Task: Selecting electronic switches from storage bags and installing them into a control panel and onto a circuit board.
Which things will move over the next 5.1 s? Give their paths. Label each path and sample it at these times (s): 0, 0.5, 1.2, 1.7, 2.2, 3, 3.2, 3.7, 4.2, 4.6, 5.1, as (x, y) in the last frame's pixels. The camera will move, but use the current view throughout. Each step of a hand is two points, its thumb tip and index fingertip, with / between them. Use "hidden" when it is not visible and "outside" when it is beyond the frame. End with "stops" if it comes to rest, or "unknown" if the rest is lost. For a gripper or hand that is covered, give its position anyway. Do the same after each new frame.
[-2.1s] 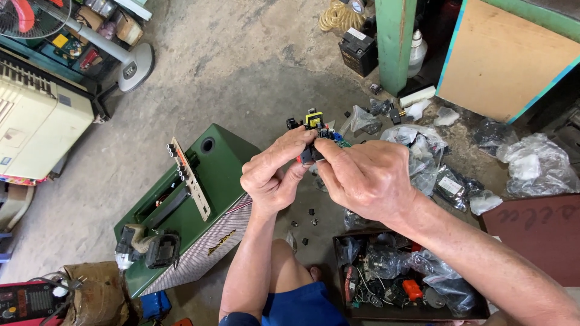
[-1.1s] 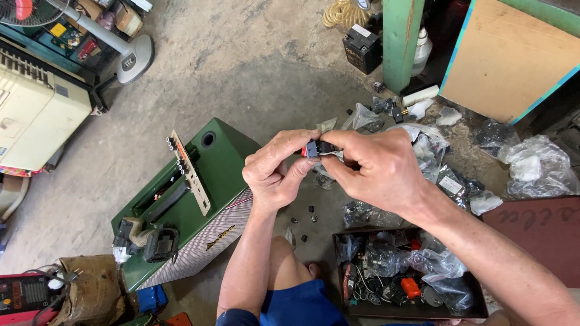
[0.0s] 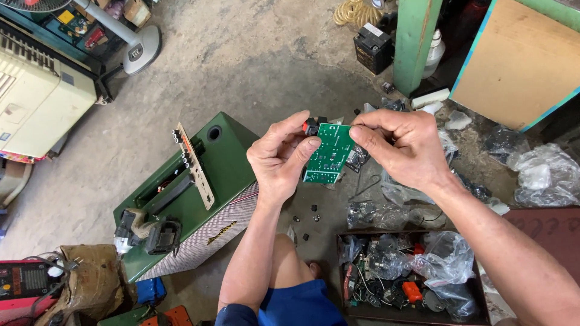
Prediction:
green circuit board: (328, 154) (333, 141) (334, 122) (333, 123) (332, 128) (336, 122) (336, 123) (331, 125) (329, 137) (333, 139) (326, 148)
red and black rocker switch: (310, 127) (311, 141) (307, 146) (306, 144) (306, 140) (304, 145) (304, 143) (301, 144) (297, 142) (298, 138) (299, 135)
left hand: (315, 142)/(304, 117) (318, 146)/(313, 134) (315, 155)/(309, 154) (314, 152)/(307, 148) (316, 152)/(305, 141) (312, 156)/(302, 149) (312, 155)/(302, 148) (309, 154)/(298, 145) (309, 154)/(297, 136) (310, 152)/(296, 131) (311, 150)/(294, 125)
right hand: (357, 135)/(352, 133) (355, 143)/(350, 145) (368, 150)/(349, 148) (369, 142)/(347, 140) (358, 140)/(352, 137) (369, 142)/(349, 141) (367, 141)/(349, 139) (361, 140)/(346, 138) (350, 132)/(346, 130) (348, 134)/(349, 129) (347, 137)/(349, 133)

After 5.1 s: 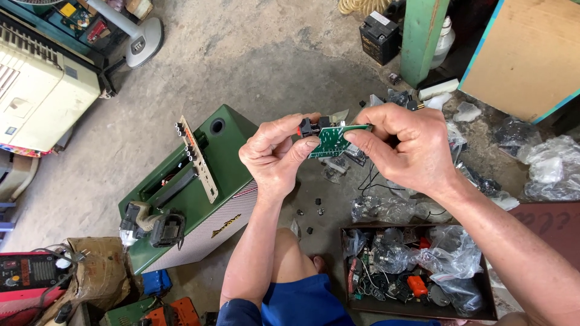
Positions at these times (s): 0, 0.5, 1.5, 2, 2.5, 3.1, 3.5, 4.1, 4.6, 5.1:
green circuit board: (333, 141) (332, 152) (333, 143) (340, 131) (346, 119) (345, 117) (346, 117) (341, 120) stops
red and black rocker switch: (305, 128) (306, 125) (308, 125) (308, 129) (310, 142) (307, 149) stops
left hand: (317, 143)/(300, 117) (314, 141)/(299, 116) (318, 140)/(304, 116) (318, 141)/(307, 118) (319, 149)/(315, 132) (314, 152)/(309, 140) (315, 155)/(309, 142) stops
right hand: (355, 130)/(357, 125) (350, 135)/(356, 132) (352, 131)/(356, 126) (355, 128)/(358, 124) (367, 138)/(351, 135) (379, 148)/(351, 141) (385, 152)/(352, 141) (378, 134)/(351, 136) (363, 136)/(351, 139) (373, 133)/(348, 139)

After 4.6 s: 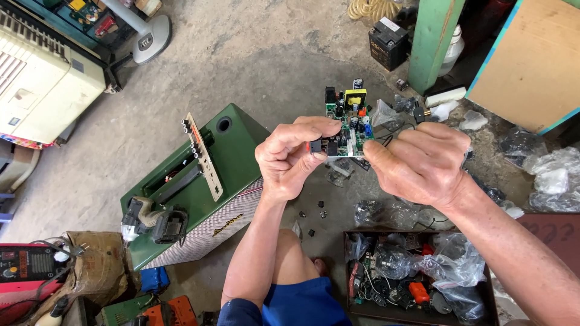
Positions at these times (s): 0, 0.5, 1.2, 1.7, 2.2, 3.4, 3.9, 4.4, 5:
green circuit board: (347, 123) (348, 119) (347, 116) (347, 126) (411, 107) hidden hidden hidden hidden
red and black rocker switch: (314, 146) (317, 149) (315, 151) (318, 143) (340, 130) hidden hidden hidden hidden
left hand: (326, 154)/(322, 136) (326, 156)/(322, 141) (323, 156)/(319, 145) (328, 153)/(324, 135) (355, 143)/(343, 121) unknown
right hand: (372, 137)/(360, 140) (382, 135)/(358, 140) (395, 145)/(359, 140) (374, 136)/(363, 136) (455, 128)/(425, 130) outside outside (448, 187)/(473, 206) (427, 215)/(422, 212)

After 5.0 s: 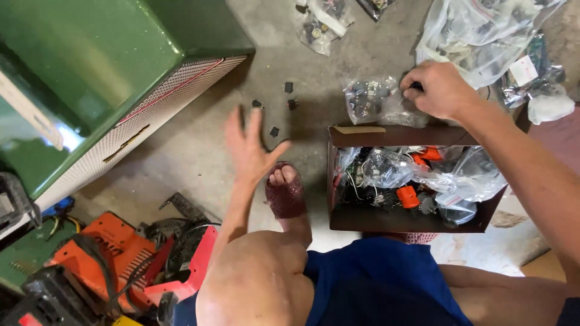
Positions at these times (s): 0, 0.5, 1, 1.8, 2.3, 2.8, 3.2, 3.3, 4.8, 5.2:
small clear plastic bag: hidden hidden hidden (290, 148) (257, 141) (274, 133) (280, 143) (278, 134) (278, 129) (278, 129)
handful of small black switches: (278, 106) hidden hidden (278, 127) (295, 145) (288, 131) (292, 129) (293, 129) (286, 130) (281, 129)
left hand: (291, 142)/(258, 109) (274, 118)/(275, 111) (289, 113)/(289, 111) (284, 150)/(278, 143) (248, 139)/(246, 138) (269, 144)/(264, 137) (260, 144)/(257, 140) (278, 150)/(266, 141) (270, 135)/(271, 135) (273, 133)/(274, 134)
right hand: (412, 94)/(405, 90) (381, 110)/(375, 85) (345, 67)/(318, 102) (278, 111)/(266, 122) (264, 127)/(271, 136) (265, 135)/(270, 144) (271, 138)/(277, 145) (271, 137)/(276, 145) (287, 132)/(275, 116) (282, 138)/(276, 119)

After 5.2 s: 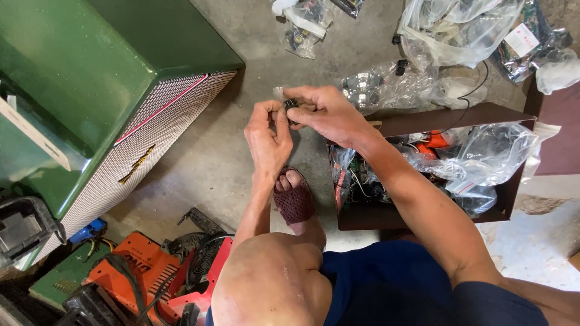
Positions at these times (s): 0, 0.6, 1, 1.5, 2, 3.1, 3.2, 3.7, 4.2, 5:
red and black rocker switch: hidden (318, 97) hidden hidden hidden hidden hidden hidden (291, 115) hidden
small clear plastic bag: (281, 98) (286, 96) (280, 88) (286, 94) (295, 103) (287, 96) (287, 102) (281, 104) (287, 112) (287, 105)
handful of small black switches: (292, 104) (306, 91) (323, 84) (299, 100) (300, 107) (328, 87) (319, 89) (300, 88) (312, 106) (308, 92)
left hand: (282, 108)/(283, 108) (281, 104)/(283, 107) (277, 99)/(278, 100) (284, 108)/(287, 110) (287, 108)/(289, 109) (279, 102)/(281, 104) (280, 104)/(282, 107) (271, 113)/(274, 111) (286, 121)/(287, 123) (280, 115)/(283, 114)
right hand: (291, 113)/(285, 92) (290, 108)/(289, 88) (304, 89)/(299, 79) (296, 105)/(286, 88) (295, 93)/(299, 90) (309, 91)/(306, 86) (300, 93)/(299, 87) (305, 99)/(295, 75) (292, 119)/(289, 109) (301, 102)/(294, 74)

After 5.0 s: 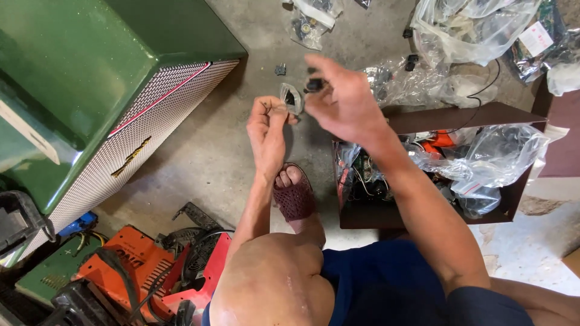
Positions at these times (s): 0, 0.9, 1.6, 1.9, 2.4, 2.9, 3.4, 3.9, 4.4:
small clear plastic bag: (290, 99) (295, 115) (268, 127) (262, 120) (263, 108) (266, 97) (284, 102) (289, 105) (295, 100)
handful of small black switches: (314, 85) (296, 116) (271, 118) (261, 119) (268, 114) (276, 109) (284, 104) (290, 106) (296, 100)
small black switch: (280, 69) (280, 69) (280, 69) (276, 82) (268, 105) hidden hidden hidden hidden
left hand: (283, 108)/(285, 107) (289, 123)/(287, 125) (252, 140)/(254, 138) (254, 134)/(256, 131) (267, 114)/(267, 111) (263, 117)/(262, 113) (276, 112)/(278, 113) (276, 117)/(279, 117) (286, 110)/(289, 115)
right hand: (306, 96)/(300, 66) (290, 126)/(301, 112) (306, 107)/(291, 67) (294, 88)/(284, 79) (277, 109)/(268, 95) (274, 103)/(267, 92) (288, 94)/(301, 88) (300, 103)/(298, 85) (305, 102)/(316, 85)

